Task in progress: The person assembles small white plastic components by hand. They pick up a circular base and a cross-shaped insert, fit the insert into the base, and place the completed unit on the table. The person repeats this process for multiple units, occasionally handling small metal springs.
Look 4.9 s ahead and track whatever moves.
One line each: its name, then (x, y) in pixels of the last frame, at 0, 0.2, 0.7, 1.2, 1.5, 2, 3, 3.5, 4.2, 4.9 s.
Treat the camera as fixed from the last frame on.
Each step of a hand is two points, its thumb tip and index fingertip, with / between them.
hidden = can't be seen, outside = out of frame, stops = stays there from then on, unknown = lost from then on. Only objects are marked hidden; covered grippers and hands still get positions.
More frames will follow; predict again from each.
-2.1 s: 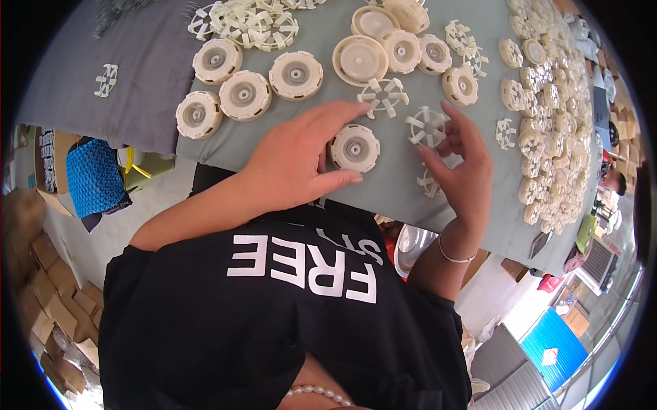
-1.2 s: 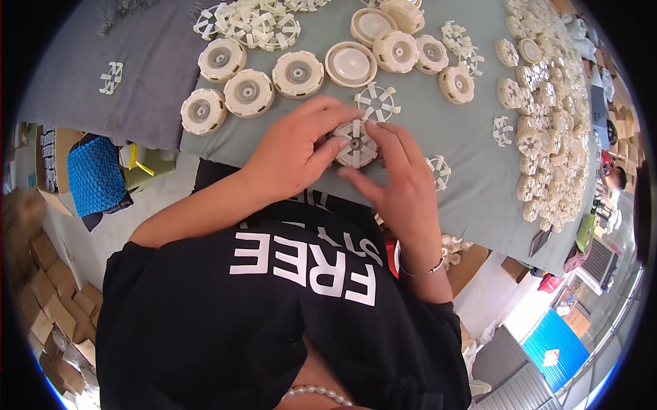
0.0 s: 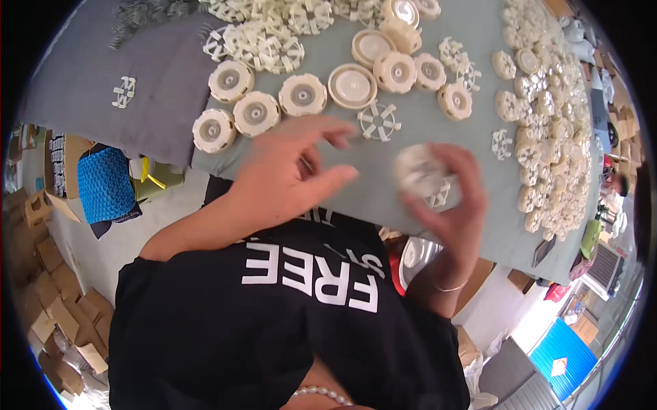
round white plastic base: (419, 170) (536, 134) hidden hidden hidden hidden hidden hidden hidden hidden
white spoked plastic insert: (419, 169) (536, 132) hidden hidden hidden hidden hidden hidden hidden hidden
round white plastic base: (303, 95) (306, 97) (344, 167) (345, 163) (342, 162) (475, 131) hidden hidden hidden hidden
white spoked plastic insert: (379, 121) (379, 121) (399, 149) (388, 146) (338, 163) (471, 131) hidden hidden hidden hidden
round white plastic base: (214, 130) (214, 130) (214, 130) (214, 130) (214, 130) (214, 130) (334, 176) (367, 171) hidden hidden
white spoked plastic insert: (438, 193) (438, 193) (438, 193) (438, 193) (438, 193) (438, 193) (336, 178) (368, 171) hidden hidden
round white plastic base: (256, 114) (256, 114) (256, 114) (256, 114) (256, 114) (256, 114) (256, 114) (256, 114) (303, 132) (325, 153)
white spoked plastic insert: hidden hidden hidden hidden hidden hidden hidden hidden (301, 55) (422, 146)
white spoked plastic insert: hidden hidden hidden hidden hidden hidden hidden hidden (301, 55) (421, 146)
left hand: (347, 167)/(357, 137) (303, 130)/(305, 80) (331, 190)/(355, 141) (339, 193)/(344, 127) (337, 177)/(343, 125) (285, 164)/(280, 111) (318, 206)/(328, 153) (315, 178)/(319, 137) (313, 159)/(313, 112) (321, 181)/(336, 133)
right hand: (415, 188)/(442, 148) (479, 150)/(503, 134) (405, 158)/(410, 149) (391, 173)/(400, 126) (354, 194)/(353, 145) (456, 164)/(487, 135) (337, 207)/(350, 157) (375, 188)/(396, 145) (299, 68)/(298, 35) (419, 170)/(434, 132)

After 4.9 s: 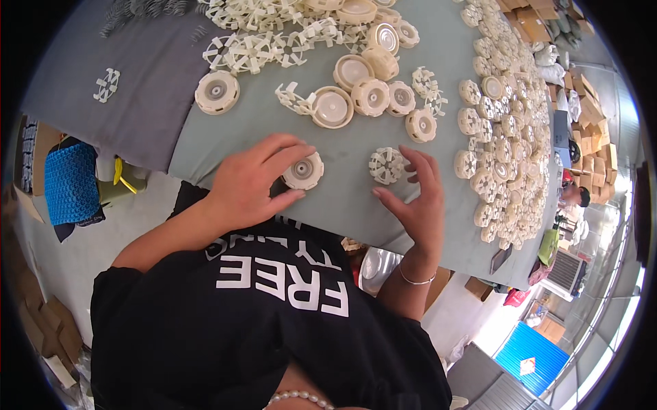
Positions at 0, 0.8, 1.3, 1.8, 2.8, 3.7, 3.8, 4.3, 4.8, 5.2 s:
round white plastic base: (303, 169) (299, 171) (290, 171) (412, 189) hidden hidden hidden hidden hidden hidden
round white plastic base: (217, 92) (217, 92) (217, 92) (218, 91) (318, 187) (316, 187) (315, 187) (353, 190) (481, 102) (483, 92)
white spoked plastic insert: (387, 165) (405, 159) (305, 170) (415, 188) hidden hidden hidden hidden hidden hidden
white spoked plastic insert: (387, 165) (384, 165) (384, 165) (384, 165) (380, 168) (336, 192) (320, 189) (354, 189) (482, 101) (484, 91)
round white plastic base: (400, 98) (400, 98) (400, 98) (400, 98) (400, 98) (400, 98) (400, 98) (400, 98) (400, 98) (380, 137)
left hand: (292, 195)/(311, 151) (293, 201)/(310, 149) (292, 181)/(297, 137) (234, 117)/(222, 78) (303, 211)/(322, 162) (309, 208)/(323, 165) (308, 203)/(319, 164) (291, 194)/(300, 161) (328, 157)/(349, 140) (386, 128)/(407, 101)
right hand: (384, 187)/(399, 153) (397, 181)/(410, 143) (315, 197)/(316, 154) (414, 210)/(435, 182) (373, 184)/(392, 151) (338, 213)/(348, 174) (327, 214)/(334, 174) (354, 207)/(371, 166) (464, 126)/(473, 108) (418, 101)/(431, 78)

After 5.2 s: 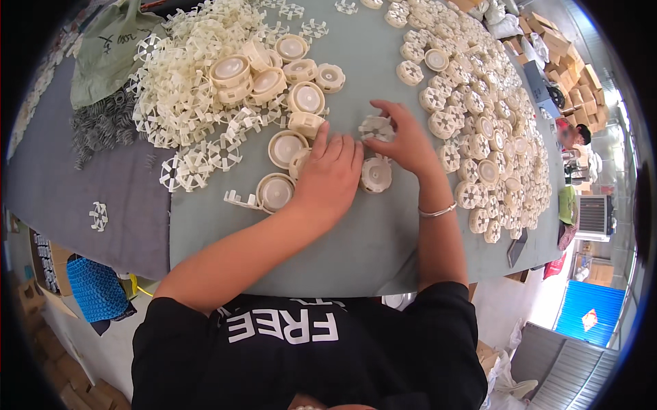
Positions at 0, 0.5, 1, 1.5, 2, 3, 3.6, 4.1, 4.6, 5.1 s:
round white plastic base: (335, 201) (325, 259) (315, 260) (314, 260) (314, 260) (314, 259) (442, 196) hidden hidden hidden
white spoked plastic insert: (376, 128) (379, 213) (384, 214) (378, 226) (356, 247) (323, 258) (442, 195) hidden hidden hidden
white spoked plastic insert: (376, 128) (379, 214) (382, 217) (373, 231) (292, 232) (261, 227) (261, 227) hidden hidden hidden
round white plastic base: (300, 164) (300, 164) (300, 164) (300, 164) (300, 164) (300, 164) (300, 164) (313, 241) (306, 272) (306, 272)
round white plastic base: (306, 124) (306, 124) (306, 124) (306, 124) (306, 124) (306, 124) (306, 124) (306, 124) (315, 130) (332, 209)
left hand: (347, 180)/(357, 147) (323, 281)/(335, 239) (316, 282)/(323, 238) (337, 269)/(338, 231) (283, 228)/(283, 221) (313, 284)/(311, 239) (279, 238)/(266, 202) (163, 160)/(142, 138) (148, 135)/(141, 125) (141, 111)/(126, 107)
right hand: (371, 139)/(375, 110) (373, 247)/(389, 214) (381, 230)/(399, 201) (373, 246)/(385, 209) (353, 269)/(364, 233) (334, 278)/(321, 249) (433, 223)/(451, 196) (327, 250)/(322, 210) (321, 139)/(327, 116) (311, 111)/(322, 89)

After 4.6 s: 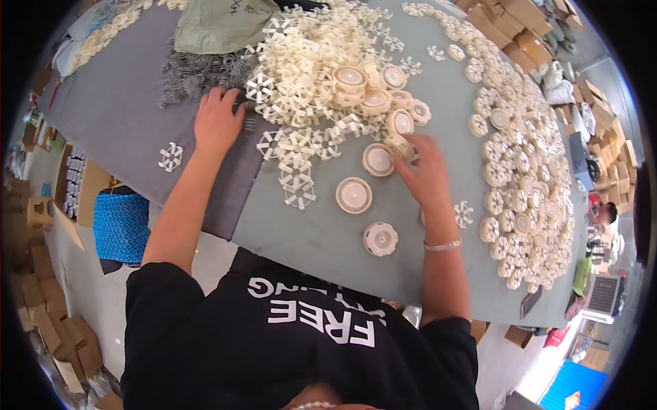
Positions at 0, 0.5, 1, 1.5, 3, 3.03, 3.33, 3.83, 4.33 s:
round white plastic base: (400, 148) (398, 216) stops
round white plastic base: (400, 122) (397, 121) (378, 183) stops
round white plastic base: (419, 113) (419, 113) (412, 112) (424, 175) (425, 214) (426, 233) stops
round white plastic base: hidden hidden (419, 162) (419, 162) (419, 162) (424, 162) (429, 175) (438, 202) (438, 202)
round white plastic base: hidden hidden hidden hidden (406, 146) (406, 146) (408, 154) (405, 177) (405, 177)
round white plastic base: hidden hidden hidden hidden (370, 102) (370, 102) (370, 102) (392, 99) (424, 169)
bunch of metal springs: hidden hidden hidden (222, 77) (223, 81) (224, 80) (227, 91) (228, 89) (219, 104)
left hand: (238, 107)/(235, 95) (235, 83)/(221, 74) (235, 88)/(226, 74) (234, 87)/(227, 71) (206, 63)/(233, 61) (205, 63)/(232, 60) (213, 63)/(240, 66) (217, 63)/(242, 69) (209, 71)/(237, 74)
right hand: (397, 158)/(405, 140) (392, 133)/(404, 118) (404, 122)/(409, 105) (416, 141)/(416, 123) (422, 193)/(437, 177) (424, 177)/(441, 159) (404, 173)/(411, 143) (400, 103)/(403, 86) (455, 186)/(457, 174)

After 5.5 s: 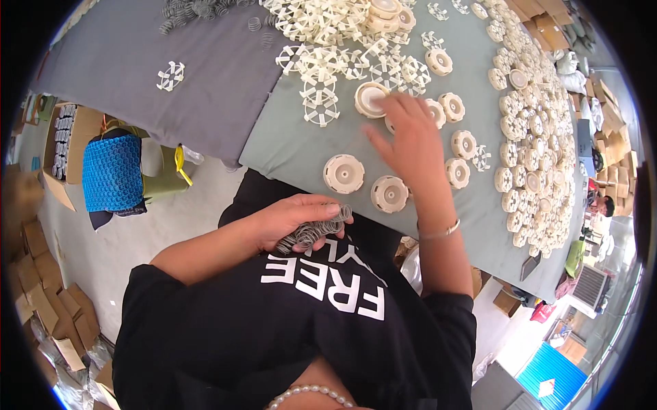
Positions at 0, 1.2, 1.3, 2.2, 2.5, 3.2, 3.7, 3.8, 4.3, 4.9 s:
round white plastic base: (372, 98) (367, 143) stops
bunch of metal springs: (313, 232) (332, 247) (334, 246) (332, 248) (329, 235) (343, 230) (345, 230) (345, 230) (334, 253) (342, 238)
metal coil spring: hidden (375, 229) (376, 229) (373, 241) (395, 195) stops
metal coil spring: hidden hidden hidden hidden hidden (375, 225) (369, 230) (370, 232) (368, 247) (371, 234)
left hand: (335, 206)/(348, 220) (357, 215)/(364, 232) (358, 218)/(367, 231) (356, 230)/(352, 238) (351, 200)/(359, 216) (364, 226)/(363, 229) (363, 242)/(360, 229) (362, 246)/(358, 236) (364, 220)/(360, 253) (360, 206)/(358, 223)
right hand: (371, 125)/(378, 99) (368, 246)/(376, 230) (370, 246)/(378, 228) (371, 250)/(381, 233) (392, 206)/(402, 193) (369, 239)/(372, 217) (369, 240)/(367, 219) (371, 244)/(369, 222) (358, 261)/(364, 243) (366, 250)/(375, 238)

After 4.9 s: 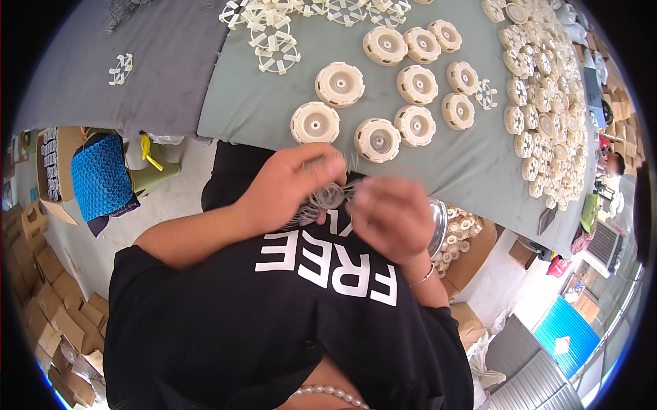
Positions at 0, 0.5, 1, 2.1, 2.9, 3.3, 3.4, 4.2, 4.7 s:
bunch of metal springs: (321, 201) (319, 208) (324, 209) (308, 211) (307, 170) (309, 195) (310, 195) (382, 51) (371, 52)
metal coil spring: (354, 193) (425, 125) (418, 126) stops
metal coil spring: hidden hidden hidden hidden (341, 167) (348, 82) stops
left hand: (339, 159)/(340, 180) (351, 166)/(348, 192) (353, 169)/(356, 194) (333, 192)/(346, 193) (326, 186)/(331, 177) (332, 196)/(350, 182) (330, 195)/(349, 177) (396, 44)/(403, 42) (389, 33)/(394, 41)
right hand: (354, 212)/(361, 196) (430, 137)/(437, 121) (368, 189)/(370, 159) (344, 193)/(333, 180) (349, 178)/(341, 152) (351, 93)/(354, 76) (345, 88)/(347, 73) (413, 66)/(422, 45) (398, 70)/(405, 51)

